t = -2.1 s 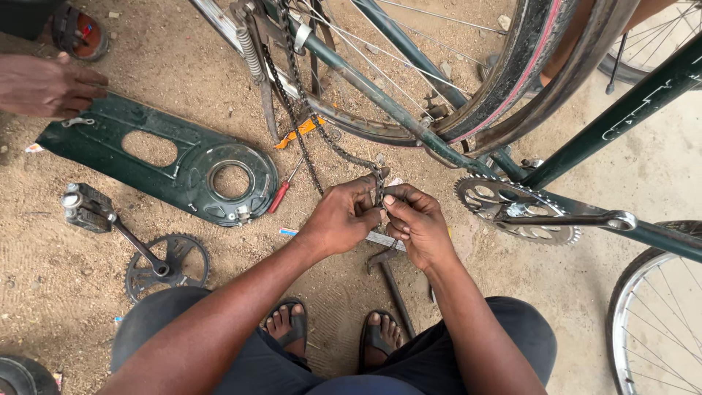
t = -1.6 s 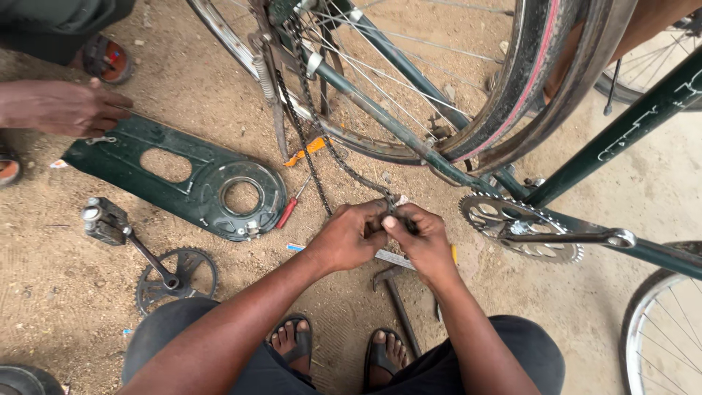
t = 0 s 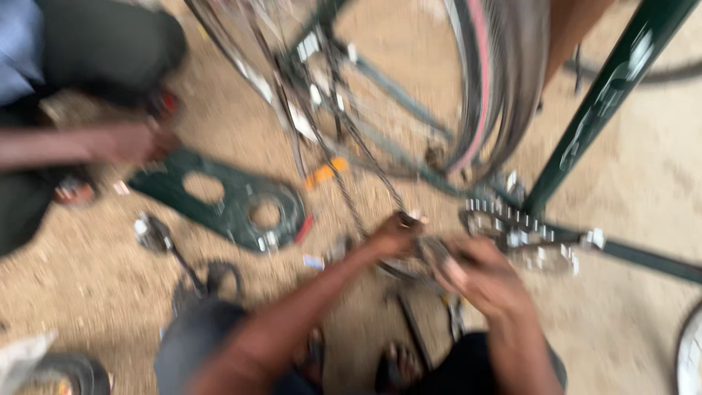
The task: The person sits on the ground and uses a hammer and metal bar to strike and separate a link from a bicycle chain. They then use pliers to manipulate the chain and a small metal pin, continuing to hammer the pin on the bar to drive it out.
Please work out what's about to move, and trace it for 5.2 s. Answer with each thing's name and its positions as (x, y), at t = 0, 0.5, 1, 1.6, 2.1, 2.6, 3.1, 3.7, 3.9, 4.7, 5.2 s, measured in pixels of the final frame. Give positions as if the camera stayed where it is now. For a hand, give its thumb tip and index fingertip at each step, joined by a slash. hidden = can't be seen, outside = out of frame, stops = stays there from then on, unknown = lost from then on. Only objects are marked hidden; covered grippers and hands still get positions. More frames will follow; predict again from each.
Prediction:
bicycle chain: (378, 208) (319, 217) (302, 210) (305, 211) (292, 194) (280, 191) (278, 188) (274, 200) stops
large hammer with flat metal bar handle: (390, 264) (390, 264) (390, 264) (390, 264) (390, 264) (390, 264) (390, 264) (390, 264) (390, 264) (366, 263) (324, 269)
short piece of chain links: hidden (387, 302) (367, 284) (368, 292) (371, 293) (375, 293) stops
left hand: (422, 229)/(422, 225) (325, 277)/(315, 281) (334, 265)/(336, 258) (336, 261)/(341, 256) (312, 230)/(318, 228) (298, 226)/(302, 219) (314, 230)/(317, 223) (322, 245)/(331, 241) (319, 250)/(333, 246) (326, 248)/(327, 241) (333, 250)/(330, 235)
right hand: (458, 267)/(443, 251) (372, 262)/(371, 265) (344, 254)/(347, 258) (365, 293)/(367, 283) (375, 295)/(374, 290) (328, 263)/(326, 240) (318, 230)/(319, 225) (340, 245)/(343, 236) (345, 253)/(350, 240) (383, 285)/(393, 273) (311, 268)/(308, 267)

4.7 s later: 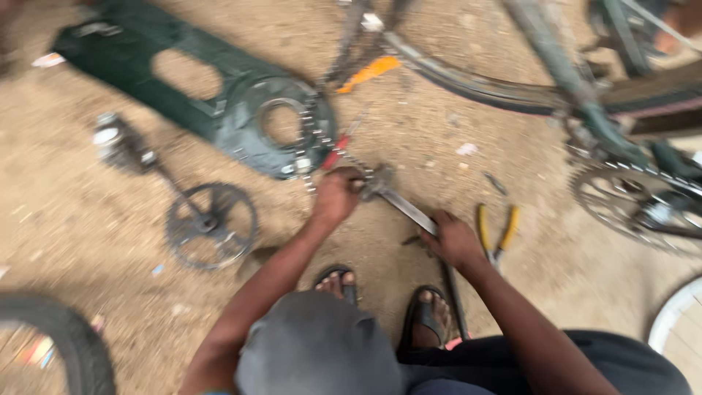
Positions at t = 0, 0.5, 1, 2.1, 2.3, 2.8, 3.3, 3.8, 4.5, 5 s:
bicycle chain: (316, 126) (313, 119) (318, 127) (313, 131) (317, 133) (344, 132) stops
large hammer with flat metal bar handle: (404, 206) (383, 231) stops
brownish jar of small parts: (257, 263) (257, 263) (257, 263) (257, 263) (257, 263) (274, 279) (282, 281) (388, 221) (506, 264) (493, 264)
short piece of chain links: (410, 240) (410, 240) (410, 240) (410, 240) (410, 240) (404, 238) (418, 227) stops
left hand: (360, 187)/(362, 177) (370, 191)/(366, 169) (366, 182)/(373, 169) (350, 182)/(353, 176) (353, 185)/(358, 173) (272, 311)/(274, 238) (299, 311)/(290, 249) (406, 264)/(433, 185) (492, 232)/(576, 126) (508, 116)/(533, 60)
right hand: (422, 234)/(432, 219) (359, 225)/(349, 219) (385, 240)/(400, 219) (436, 244)/(435, 230) (425, 249)/(430, 236) (392, 244)/(397, 233) (386, 262)/(389, 245) (441, 256)/(451, 205) (485, 324)/(599, 227) (465, 313)/(564, 218)

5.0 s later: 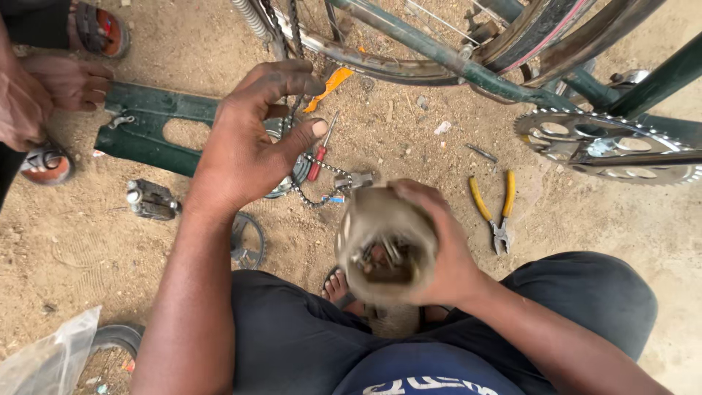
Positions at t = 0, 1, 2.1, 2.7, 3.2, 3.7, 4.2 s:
bicycle chain: (302, 165) (302, 165) (302, 165) (285, 161) (290, 157) stops
brownish jar of small parts: (386, 246) (393, 212) (431, 180) (437, 176) stops
thin metal punch pin: (399, 226) (399, 226) (399, 226) (399, 226) (408, 224) (420, 228) (420, 228)
small metal nut: hidden hidden (317, 160) hidden hidden (344, 183) (343, 181)
left hand: (323, 126)/(318, 81) (360, 217)/(356, 213) (314, 169)/(314, 157) (325, 198)/(333, 186) (337, 191)/(342, 184) (332, 193)/(336, 179) (334, 189)/(335, 180)
right hand: (364, 293)/(400, 193) (370, 249)/(410, 171) (413, 213)/(449, 160) (441, 220)/(478, 198) (410, 235)/(415, 222) (429, 244)/(440, 232) (451, 256)/(459, 245)

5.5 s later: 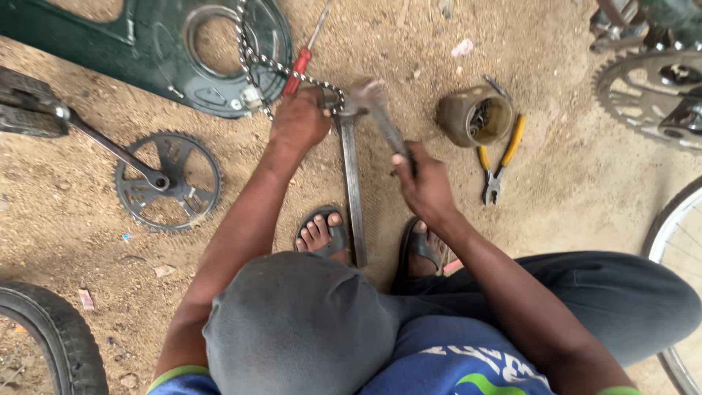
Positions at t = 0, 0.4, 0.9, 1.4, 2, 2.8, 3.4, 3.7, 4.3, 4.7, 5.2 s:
bicycle chain: (261, 64) (258, 59) (259, 50) (274, 50) (269, 49) (272, 48) (271, 51) (272, 49) (275, 56) (272, 12) outside
small hammer with round handle: (388, 129) (384, 140) (378, 134) (399, 195) (401, 199) (397, 193) (416, 156) (431, 133) (415, 149) (435, 146) (430, 178)
thin metal punch pin: (423, 171) (423, 171) (423, 171) (423, 171) (386, 142) (329, 97) (341, 99) (353, 105) hidden hidden hidden
left hand: (323, 117)/(332, 101) (322, 115)/(334, 100) (317, 113)/(330, 99) (321, 115)/(332, 97) (357, 146)/(373, 134) (340, 106)/(342, 103) (337, 106)/(344, 109) (340, 106)/(352, 99) (338, 120)/(347, 107) (348, 114)/(352, 102) (375, 83)/(376, 69)
right hand: (395, 155)/(400, 145) (391, 162)/(401, 150) (397, 161)/(406, 154) (410, 195)/(412, 199) (414, 173)/(418, 168) (398, 213)/(408, 199) (421, 187)/(427, 171) (424, 177)/(441, 148) (420, 185)/(427, 153) (444, 175)/(451, 153) (633, 140)/(650, 121)

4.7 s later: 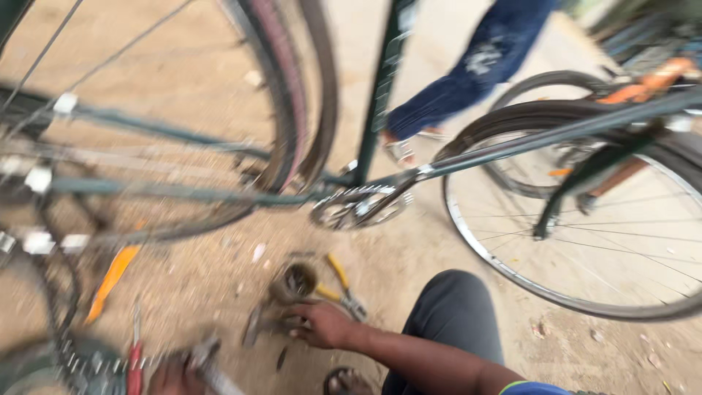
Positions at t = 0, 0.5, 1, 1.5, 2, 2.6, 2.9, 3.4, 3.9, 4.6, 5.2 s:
bicycle chain: (75, 357) (41, 284) (41, 284) (119, 389) (150, 367) (156, 337) (129, 341) (124, 366) (127, 371) (124, 387) (136, 378)
small hammer with round handle: (274, 325) (286, 338) stops
left hand: (201, 361)/(198, 349) (203, 323)/(197, 314) (212, 390)/(205, 382) outside outside outside/(195, 391) outside (196, 386)/(185, 377) outside/(184, 379) outside/(181, 390) outside/(166, 394)
right hand: (297, 336)/(289, 318) (327, 255)/(324, 242) (299, 381)/(288, 367) (231, 392)/outside outside/(218, 391) outside/(211, 386) (218, 385)/(205, 375) (241, 361)/(224, 337) (397, 226)/(388, 226) (303, 392)/(301, 382) outside

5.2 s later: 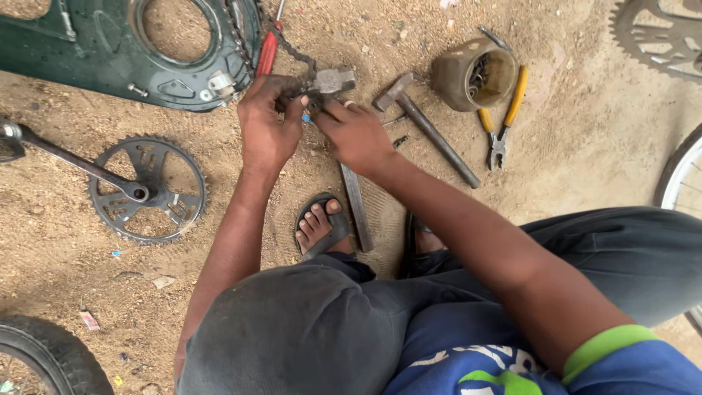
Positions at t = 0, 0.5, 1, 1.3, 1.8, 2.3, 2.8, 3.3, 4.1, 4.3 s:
bicycle chain: (263, 44) (257, 36) (256, 43) (238, 49) (228, 62) (232, 64) (227, 64) (222, 58) stops
small hammer with round handle: (426, 127) (426, 127) (426, 127) (426, 127) (426, 127) (411, 116) (409, 115) (373, 114) (418, 59) (493, 129)
left hand: (302, 97)/(299, 85) (300, 97)/(298, 81) (309, 100)/(311, 79) (307, 72)/(317, 56) (309, 73)/(311, 76) (318, 71)/(317, 76) (307, 77)/(314, 77) (297, 80)/(311, 79) (314, 87)/(303, 79) (297, 85)/(302, 76)
right hand: (328, 132)/(318, 118) (323, 115)/(325, 102) (329, 95)/(332, 86) (330, 93)/(325, 96) (333, 80)/(330, 78) (425, 142)/(437, 127) (404, 143)/(430, 137) (374, 146)/(394, 137) (415, 117)/(420, 116) (434, 146)/(427, 136)

